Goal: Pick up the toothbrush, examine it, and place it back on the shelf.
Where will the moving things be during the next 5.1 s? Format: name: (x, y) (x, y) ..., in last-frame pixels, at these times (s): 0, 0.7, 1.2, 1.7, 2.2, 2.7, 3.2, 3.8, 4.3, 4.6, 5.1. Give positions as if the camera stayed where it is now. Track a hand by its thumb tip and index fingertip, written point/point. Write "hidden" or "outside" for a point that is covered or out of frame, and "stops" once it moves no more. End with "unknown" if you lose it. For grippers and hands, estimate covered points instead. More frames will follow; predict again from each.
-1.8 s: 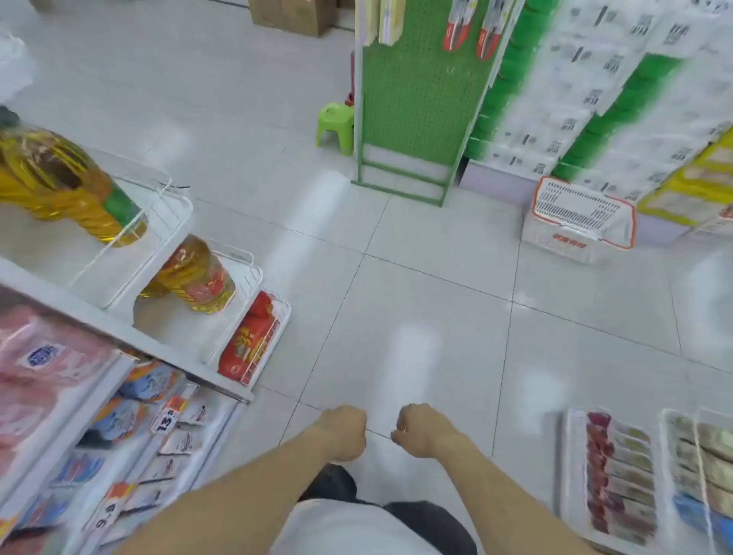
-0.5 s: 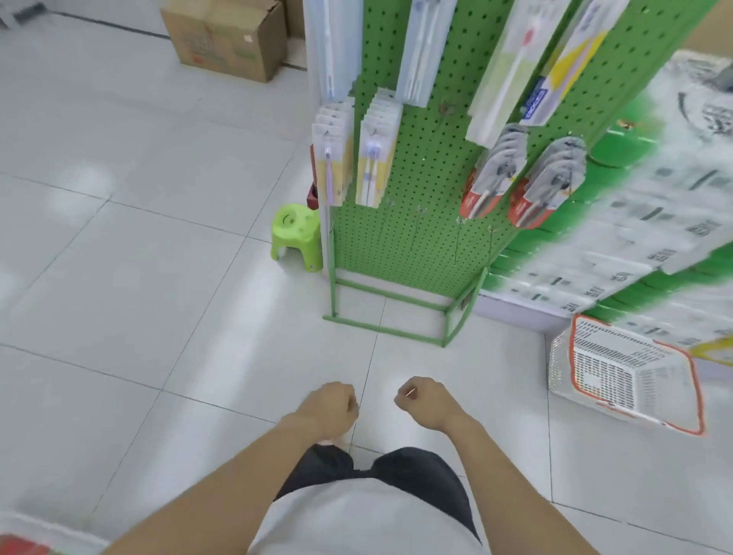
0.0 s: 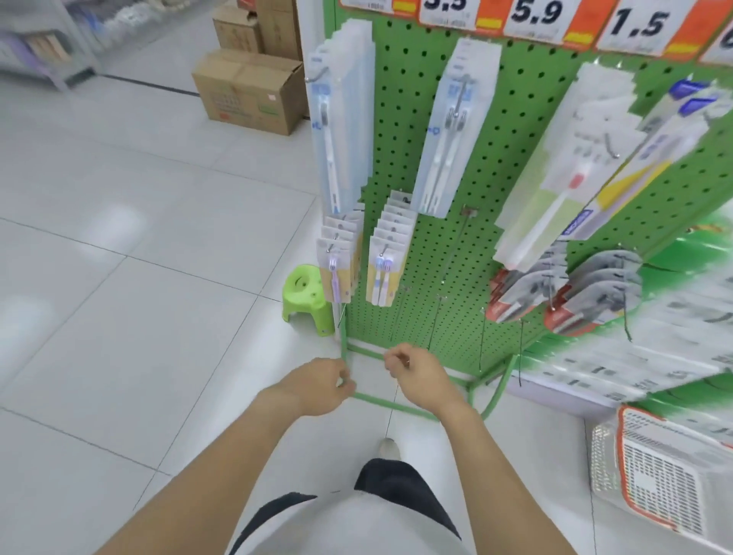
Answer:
toothbrush in light blue pack: (329, 143) (329, 143) (328, 166) (313, 185) (342, 283) (356, 310) (366, 289) (368, 276) (371, 269) (355, 265) (348, 292)
left hand: (353, 378)/(346, 376) (322, 164)/(306, 141) (312, 157)/(319, 153) (296, 180)/(299, 164) (335, 255)/(341, 251) (348, 290)/(353, 294) (338, 290)/(350, 293) (337, 293)/(346, 264) (360, 292)/(365, 260) (335, 264)/(356, 261) (334, 279)/(357, 266)
right hand: (390, 358)/(383, 361) (338, 190)/(355, 146) (332, 164)/(337, 148) (316, 191)/(325, 176) (343, 231)/(351, 226) (396, 244)/(382, 255) (398, 244)/(393, 236) (371, 259)/(385, 244) (364, 248)/(377, 235) (355, 235)/(376, 242) (388, 225)/(408, 226)

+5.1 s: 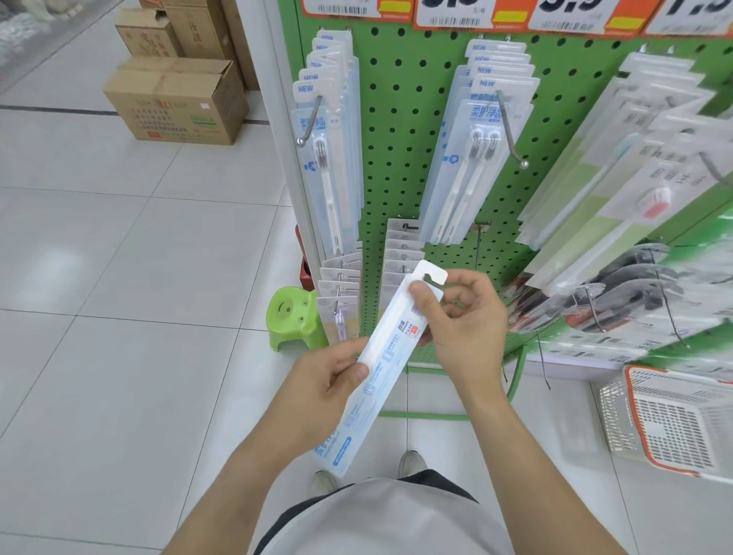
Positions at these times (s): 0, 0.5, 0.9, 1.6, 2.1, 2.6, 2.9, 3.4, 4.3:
toothbrush in light blue pack: (379, 371) (385, 347) (382, 355) (374, 333) (365, 304) (332, 301) (318, 259) (314, 254) (313, 211)
toothbrush in light blue pack: (328, 183) (328, 183) (328, 183) (328, 183) (328, 183) (328, 183) hidden hidden (345, 177)
left hand: (361, 364)/(386, 341) (353, 392)/(354, 363) (338, 381)/(350, 376) (361, 368)/(355, 307) (349, 337)/(376, 292) (317, 265)/(339, 251) (300, 216)/(307, 170) (296, 213)/(283, 144) (296, 195)/(282, 126)
right hand: (415, 286)/(438, 281) (430, 286)/(443, 286) (418, 299)/(439, 299) (394, 302)/(404, 309) (363, 311)/(378, 295) (335, 272)/(354, 213) (315, 214)/(349, 119) (306, 203)/(329, 115) (330, 90)/(338, 89)

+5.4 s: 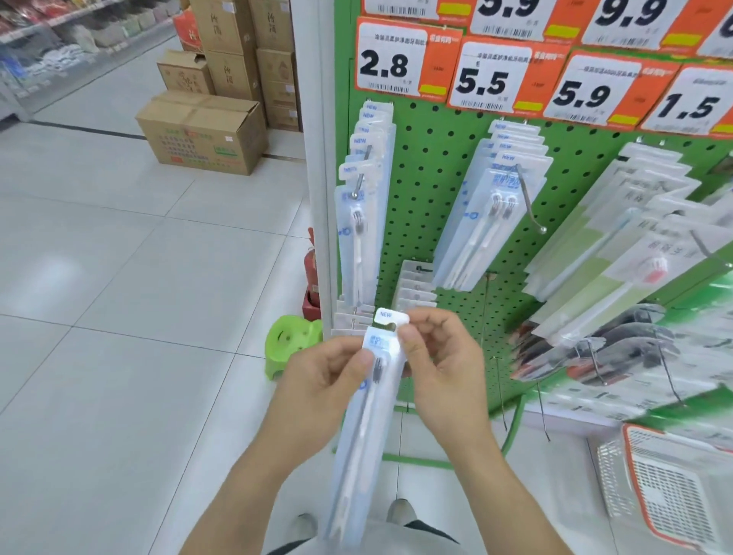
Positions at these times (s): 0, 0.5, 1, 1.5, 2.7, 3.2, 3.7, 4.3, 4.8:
toothbrush in light blue pack: (366, 429) (367, 455) (361, 443) (384, 402) (384, 415) (387, 408) (393, 417) (385, 397) (350, 457)
left hand: (370, 352)/(381, 347) (360, 392)/(374, 383) (356, 413)/(369, 416) (368, 431)/(378, 431) (383, 446)/(393, 408) (388, 446)/(379, 382) (384, 440)/(395, 397) (325, 421)/(337, 392) (363, 420)/(348, 441)
right hand: (402, 325)/(404, 318) (391, 367)/(395, 338) (374, 391)/(379, 354) (398, 374)/(397, 355) (390, 382)/(411, 337) (416, 362)/(421, 358) (406, 363)/(424, 351) (455, 341)/(435, 365) (389, 374)/(388, 397)

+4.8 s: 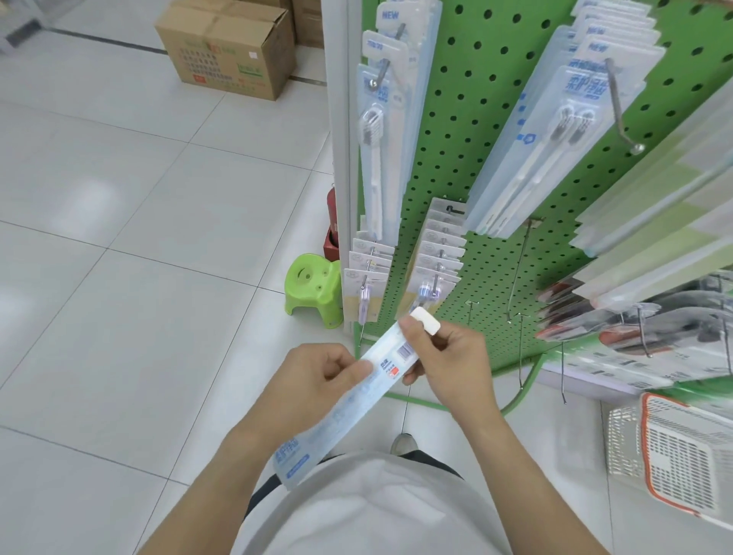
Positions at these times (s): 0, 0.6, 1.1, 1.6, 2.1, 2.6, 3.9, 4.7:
toothbrush in light blue pack: (355, 398) (393, 354) (391, 344) (405, 312) (378, 226) (374, 220) (363, 171) (363, 185)
toothbrush in light blue pack: hidden hidden hidden hidden hidden hidden (408, 121) (453, 182)
left hand: (370, 366)/(353, 384) (368, 380)/(368, 338) (363, 367)/(365, 380) (386, 341)/(395, 304) (373, 243)/(347, 143) (373, 227)/(346, 137) (372, 45)/(415, 16) (376, 36)/(399, 35)
right hand: (403, 321)/(400, 345) (424, 330)/(426, 332) (397, 351)/(405, 324) (408, 288)/(420, 261) (343, 194)/(413, 60) (337, 166)/(403, 40) (414, 14)/(405, 1) (521, 117)/(517, 96)

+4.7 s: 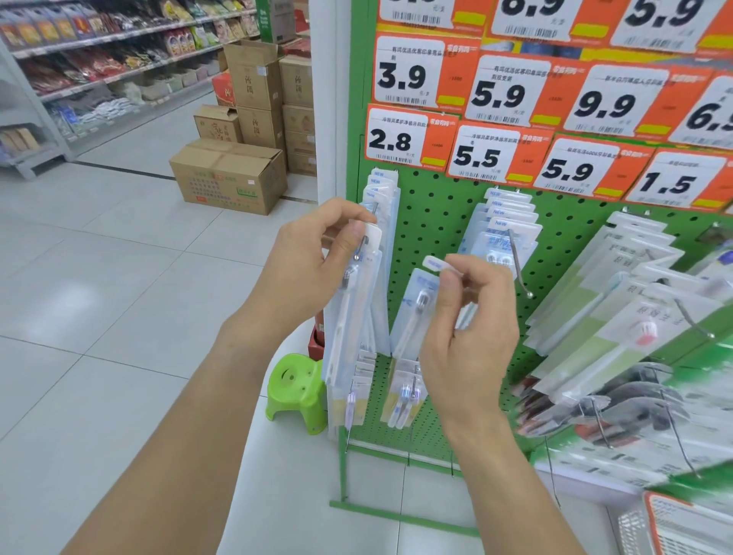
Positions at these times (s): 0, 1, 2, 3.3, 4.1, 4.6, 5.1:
toothbrush in light blue pack: (415, 315) (375, 434) (389, 497) (417, 438) (411, 428) (415, 447) (408, 474)
left hand: (357, 223)/(372, 224) (335, 348)/(335, 333) (381, 456)/(392, 453) (376, 499)/(392, 496) (396, 518)/(400, 458) (374, 492)/(387, 469) (347, 493)/(372, 482)
right hand: (454, 274)/(449, 262) (405, 342)/(404, 338) (398, 422)/(398, 383) (421, 433)/(427, 410) (414, 430)/(407, 433) (416, 438)/(458, 390) (459, 424)/(477, 405)

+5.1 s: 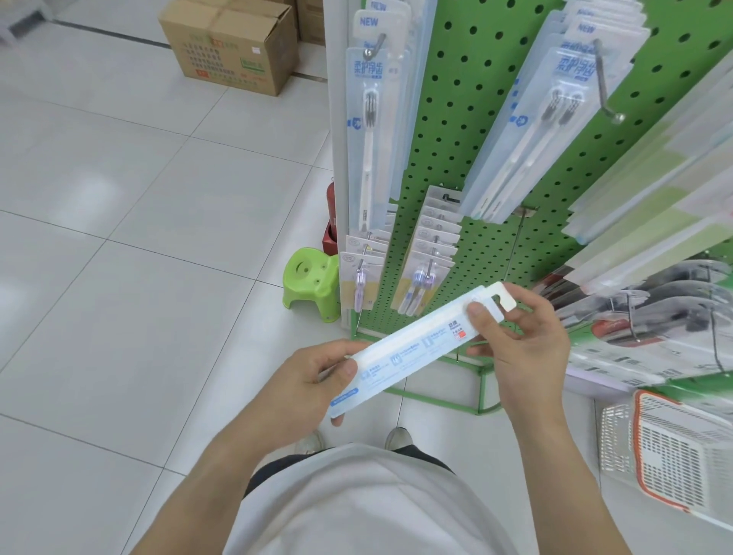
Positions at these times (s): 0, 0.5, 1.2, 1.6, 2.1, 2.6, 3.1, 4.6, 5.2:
toothbrush in light blue pack: (415, 349) (407, 370) (332, 358) (389, 319) (381, 362) (373, 307) (366, 191) (359, 141) (364, 145)
toothbrush in light blue pack: hidden hidden hidden hidden hidden hidden hidden (418, 90) (427, 221)
left hand: (350, 361)/(377, 354) (378, 436)/(377, 405) (384, 347)/(387, 311) (359, 337)/(384, 306) (373, 288)/(392, 294) (353, 256)/(373, 241) (337, 117)/(356, 79) (351, 73)/(354, 76) (349, 73)/(349, 69)
right hand: (476, 306)/(498, 289) (436, 326)/(480, 300) (410, 326)/(412, 302) (376, 350)/(384, 305) (384, 290)/(411, 313) (368, 321)/(372, 310) (369, 232)/(389, 206) outside (461, 167)/(453, 134)

